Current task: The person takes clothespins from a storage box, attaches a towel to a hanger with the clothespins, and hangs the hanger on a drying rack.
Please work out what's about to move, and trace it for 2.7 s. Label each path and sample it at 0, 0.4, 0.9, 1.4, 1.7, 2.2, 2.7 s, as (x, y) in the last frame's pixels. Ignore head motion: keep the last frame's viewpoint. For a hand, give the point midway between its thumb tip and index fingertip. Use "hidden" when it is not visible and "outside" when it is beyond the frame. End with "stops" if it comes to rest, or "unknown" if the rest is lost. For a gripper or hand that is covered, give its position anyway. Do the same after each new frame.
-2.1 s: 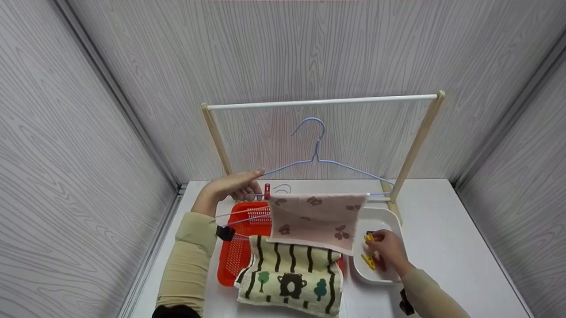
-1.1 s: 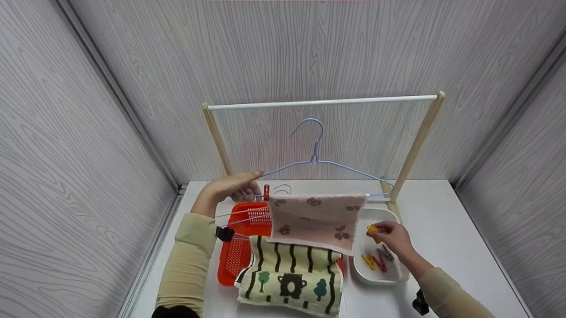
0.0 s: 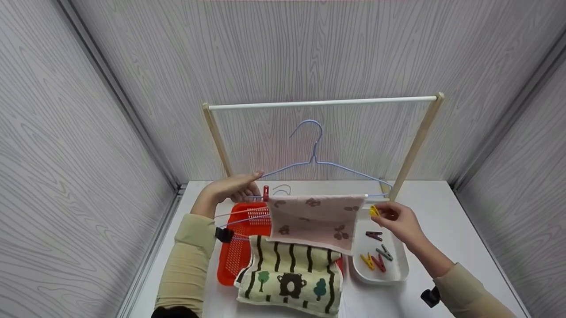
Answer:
yellow clothespin: (374, 212) (374, 214) (372, 211) (374, 202) (376, 199) (374, 199) (372, 201)
right hand: (369, 208) (369, 208) (367, 203) (373, 197) (375, 194) (374, 198) (372, 200)

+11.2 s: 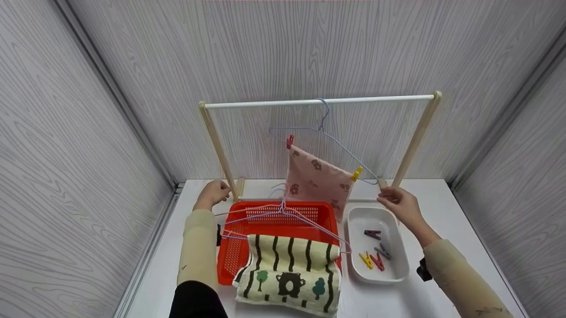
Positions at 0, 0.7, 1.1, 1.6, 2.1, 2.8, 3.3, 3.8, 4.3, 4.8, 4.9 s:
left hand: (227, 186) (205, 208) (204, 221) (218, 234) (222, 237) stops
right hand: (375, 191) (377, 209) (374, 217) (372, 227) (372, 234) (365, 249) (363, 252) stops

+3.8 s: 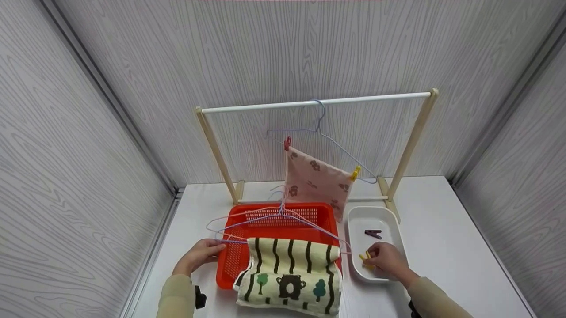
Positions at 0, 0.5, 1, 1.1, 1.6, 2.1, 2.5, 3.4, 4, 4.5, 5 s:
yellow clothespin: (366, 260) (365, 256) (365, 254) (365, 253) (367, 251) (366, 247) (368, 240) (364, 232) (360, 231) stops
left hand: (224, 242) (224, 241) (224, 242) (224, 242) (224, 241) (225, 242) (225, 242) (224, 242) (223, 243) (210, 239) (210, 221)
right hand: (362, 254) (361, 254) (362, 253) (362, 252) (363, 249) (364, 245) (365, 239) (361, 230) (355, 228) stops

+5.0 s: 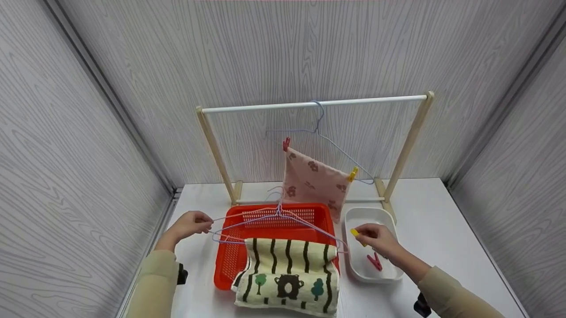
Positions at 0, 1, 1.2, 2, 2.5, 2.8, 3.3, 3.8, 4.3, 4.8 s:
blue wire hanger: (279, 215) (279, 215) (279, 215) (279, 215) (276, 219) (273, 222) (271, 224) (272, 218) (279, 213) (286, 207)
left hand: (209, 220) (226, 222) (228, 225) (231, 232) (227, 235) (226, 239) (229, 237) (231, 237) (235, 233) (237, 222)

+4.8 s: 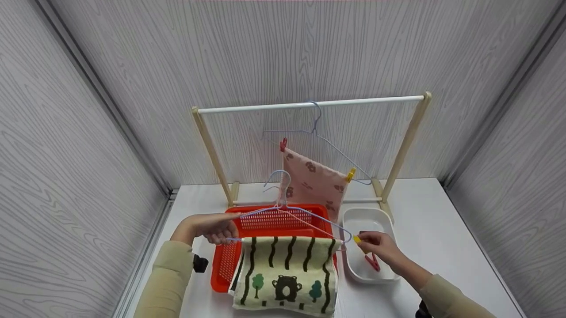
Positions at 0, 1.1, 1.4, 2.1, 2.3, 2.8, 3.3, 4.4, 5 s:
yellow clothespin: (358, 240) (360, 237) (361, 236) (368, 220) (368, 219) (368, 213) (370, 206) (375, 197) (372, 201)
blue wire hanger: (284, 208) (298, 176) (297, 165) (295, 164) (296, 163) (296, 162) (297, 164) (297, 164) (298, 168)
cream striped bear towel: (287, 274) (304, 248) (307, 225) stops
left hand: (234, 223) (238, 190) (240, 183) stops
right hand: (353, 236) (354, 235) (357, 233) (362, 215) (362, 213) (362, 204) (365, 200) (376, 195) (374, 199)

